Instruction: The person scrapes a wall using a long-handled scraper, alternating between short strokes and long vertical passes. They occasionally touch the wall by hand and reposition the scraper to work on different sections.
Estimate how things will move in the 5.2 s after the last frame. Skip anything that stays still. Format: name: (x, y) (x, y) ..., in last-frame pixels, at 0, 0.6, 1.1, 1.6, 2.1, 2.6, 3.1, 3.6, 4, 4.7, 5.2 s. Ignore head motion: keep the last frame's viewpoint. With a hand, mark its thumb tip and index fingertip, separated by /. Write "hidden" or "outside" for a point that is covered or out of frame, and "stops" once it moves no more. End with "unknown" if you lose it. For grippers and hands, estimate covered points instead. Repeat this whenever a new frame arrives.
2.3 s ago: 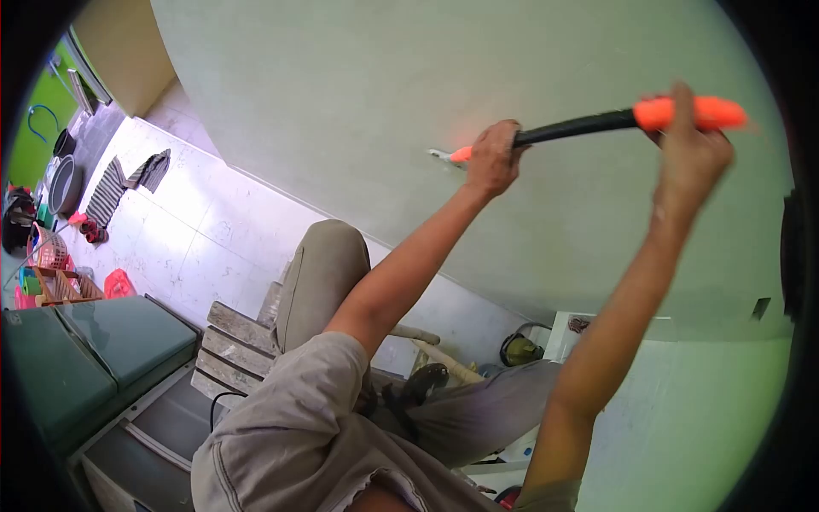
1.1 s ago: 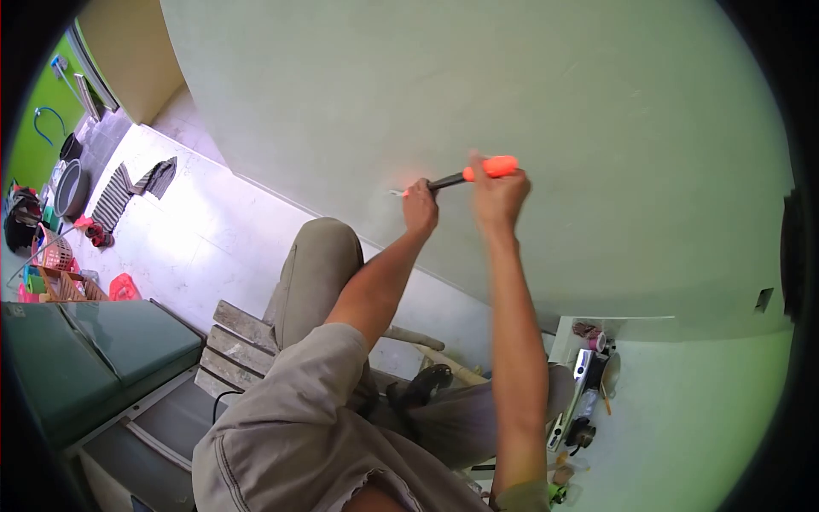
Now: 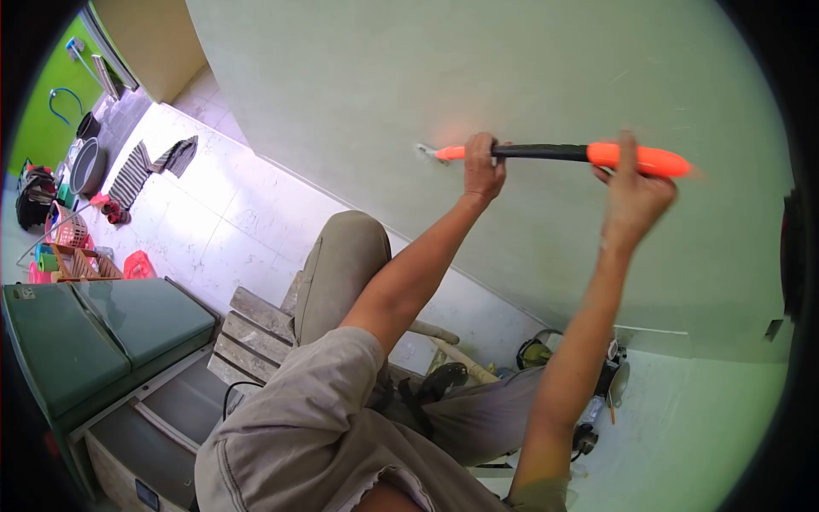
long black and orange scraper: (527, 151) (521, 153) (500, 166) (501, 148) (487, 146) (624, 238) (661, 301) (673, 280) (659, 313) (649, 332) (647, 333)
left hand: (507, 148)/(495, 146) (499, 149)/(490, 150) (481, 154)/(476, 160) (472, 138)/(466, 144) (462, 135)/(455, 144) (604, 226)/(594, 232) (642, 283)/(636, 284) (655, 266)/(635, 271) (637, 297)/(620, 299) (614, 310)/(603, 308) (615, 314)/(606, 313)
right hand: (624, 128)/(616, 144) (607, 132)/(598, 143) (579, 150)/(575, 161) (581, 131)/(573, 144) (547, 126)/(544, 142) (697, 223)/(689, 242) (738, 318)/(729, 325) (756, 296)/(747, 307) (731, 307)/(718, 316) (724, 324)/(703, 339) (722, 324)/(702, 330)

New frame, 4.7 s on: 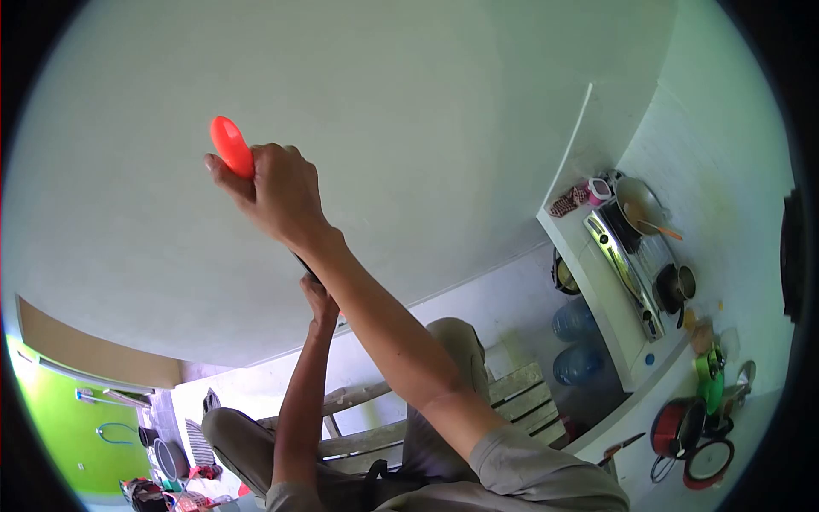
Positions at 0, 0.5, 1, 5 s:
long black and orange scraper: (305, 264) (347, 246) (434, 204) (205, 183)
left hand: (334, 265)/(333, 275) (364, 255)/(368, 260) (437, 203)/(425, 218) (241, 165)/(246, 179)
right hand: (216, 163)/(263, 194) (285, 111)/(314, 155) (511, 51)/(503, 109) (98, 120)/(122, 139)

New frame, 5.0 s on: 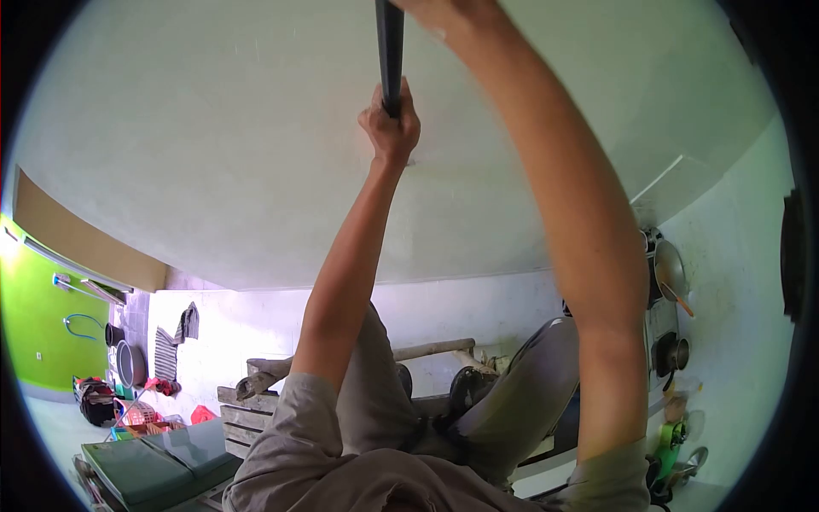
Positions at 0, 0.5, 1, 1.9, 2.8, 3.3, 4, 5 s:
long black and orange scraper: (392, 79) (401, 98) (398, 98) (416, 103) (450, 118) (461, 128) (484, 142) (487, 166)
left hand: (403, 81)/(399, 99) (410, 101)/(408, 113) (412, 100)/(409, 115) (429, 105)/(425, 119) (451, 130)/(444, 138) (457, 140)/(450, 145) (474, 153)/(463, 157) (481, 164)/(471, 166)
right hand: outside outside outside outside outside/(483, 32) (486, 3)/(507, 51) (528, 40)/(541, 83) (544, 96)/(553, 134)

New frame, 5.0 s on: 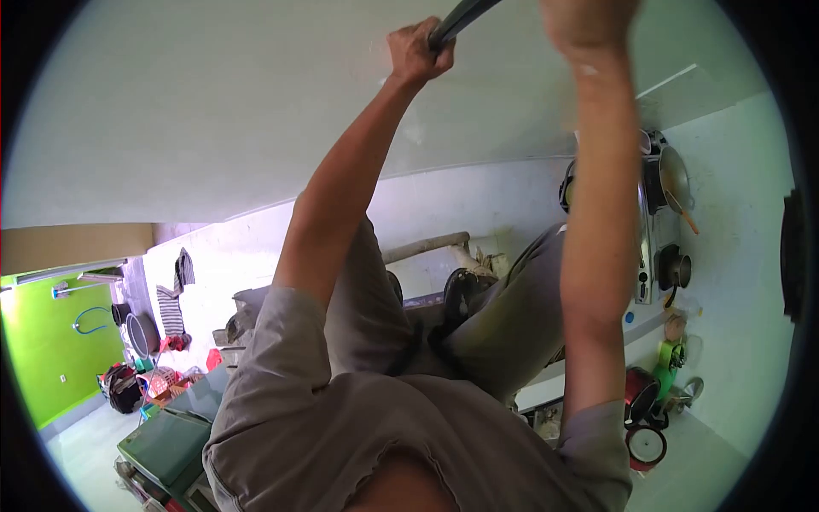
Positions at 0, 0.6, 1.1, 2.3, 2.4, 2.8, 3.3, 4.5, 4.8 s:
long black and orange scraper: (454, 23) (445, 29) (464, 36) outside outside outside (400, 0) outside outside
left hand: (452, 32)/(438, 35) (440, 40)/(429, 44) (468, 46)/(446, 49) outside/(407, 13) outside/(403, 13) outside/(391, 23) outside/(389, 27) outside/(386, 18) outside/(364, 23)

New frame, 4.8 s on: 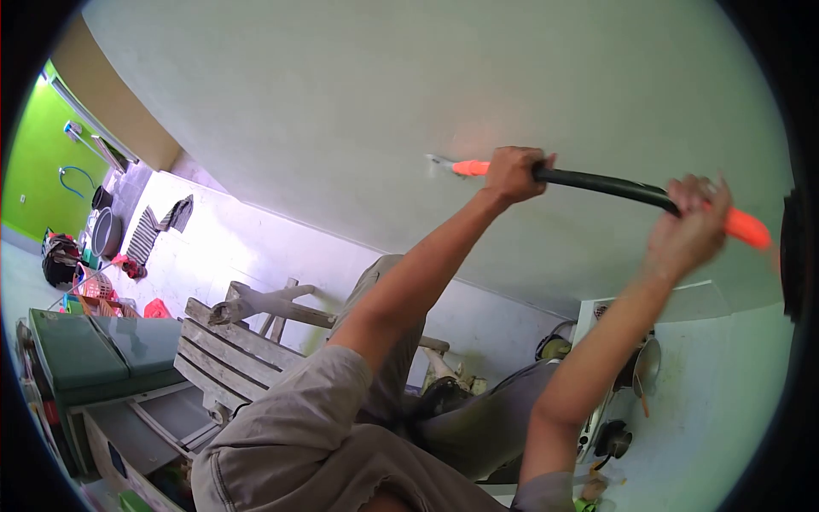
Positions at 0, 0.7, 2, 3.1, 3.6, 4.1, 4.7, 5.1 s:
long black and orange scraper: (576, 179) (585, 150) (539, 85) (546, 23) (535, 17) (590, 16) (598, 16) (492, 10)
left hand: (555, 158)/(532, 170) (553, 114)/(525, 129) (502, 82)/(481, 94) (502, 28)/(479, 43) (495, 26)/(471, 40) (537, 13)/(510, 21) (527, 20)/(512, 21) (450, 26)/(435, 34)
right hand: (721, 173)/(707, 197) (784, 231)/(772, 239) (719, 50)/(717, 72) unknown

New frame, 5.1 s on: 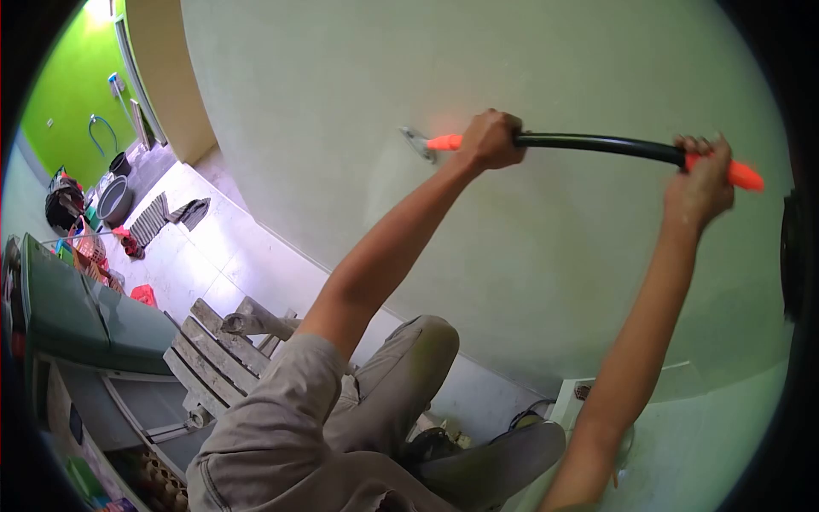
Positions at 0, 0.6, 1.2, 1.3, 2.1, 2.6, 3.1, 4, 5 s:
long black and orange scraper: (566, 141) (522, 130) (544, 115) (542, 111) (607, 324) (590, 360) (593, 350) (578, 364) (633, 351)
left hand: (525, 136)/(512, 139) (482, 132)/(471, 133) (501, 115)/(489, 114) (498, 113)/(487, 112) (577, 315)/(570, 304) (530, 326)/(532, 322) (541, 238)/(539, 213) (588, 178)/(575, 128) (596, 351)/(617, 316)
right hand: (715, 133)/(710, 144) (666, 121)/(662, 129) (706, 123)/(701, 127) (700, 112)/(695, 117) (678, 328)/(656, 349) (629, 313)/(620, 335) (617, 308)/(607, 333) (573, 329)/(574, 342) (709, 346)/(710, 325)

